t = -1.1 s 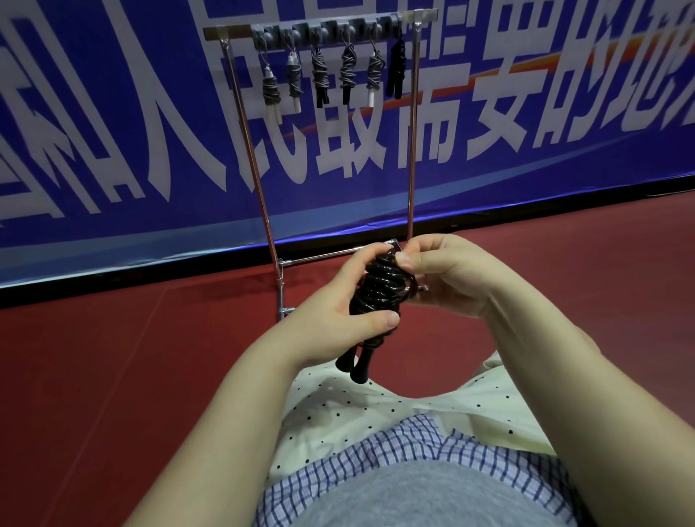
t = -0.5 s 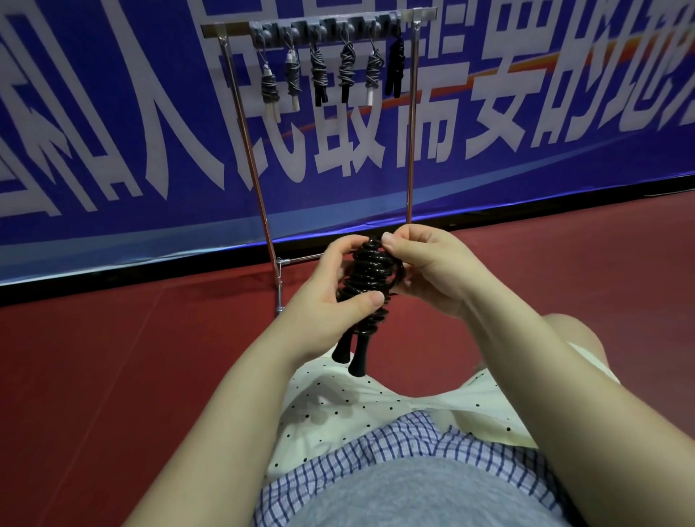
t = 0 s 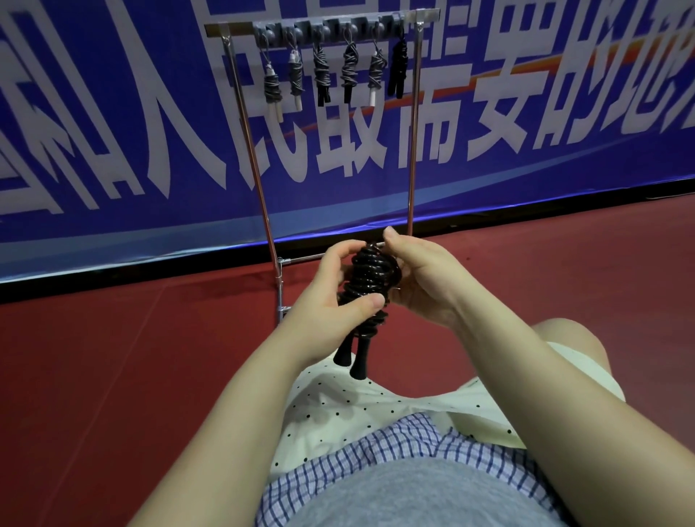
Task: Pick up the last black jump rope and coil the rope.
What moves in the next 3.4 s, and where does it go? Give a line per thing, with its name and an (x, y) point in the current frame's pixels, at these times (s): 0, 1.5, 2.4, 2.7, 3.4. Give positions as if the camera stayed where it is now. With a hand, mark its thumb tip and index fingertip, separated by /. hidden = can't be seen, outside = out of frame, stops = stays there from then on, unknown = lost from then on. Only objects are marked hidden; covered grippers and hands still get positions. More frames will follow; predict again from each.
coiled black jump rope: (368, 296) (367, 237) (353, 68) (337, 51) (337, 63)
left hand: (381, 298)/(374, 245) (392, 238)/(360, 193) (358, 57)/(359, 59) (345, 33)/(335, 38) (346, 43)/(338, 47)
right hand: (374, 234)/(365, 254) (370, 191)/(374, 201) (356, 37)/(357, 32) (350, 26)/(351, 17) (350, 35)/(345, 26)

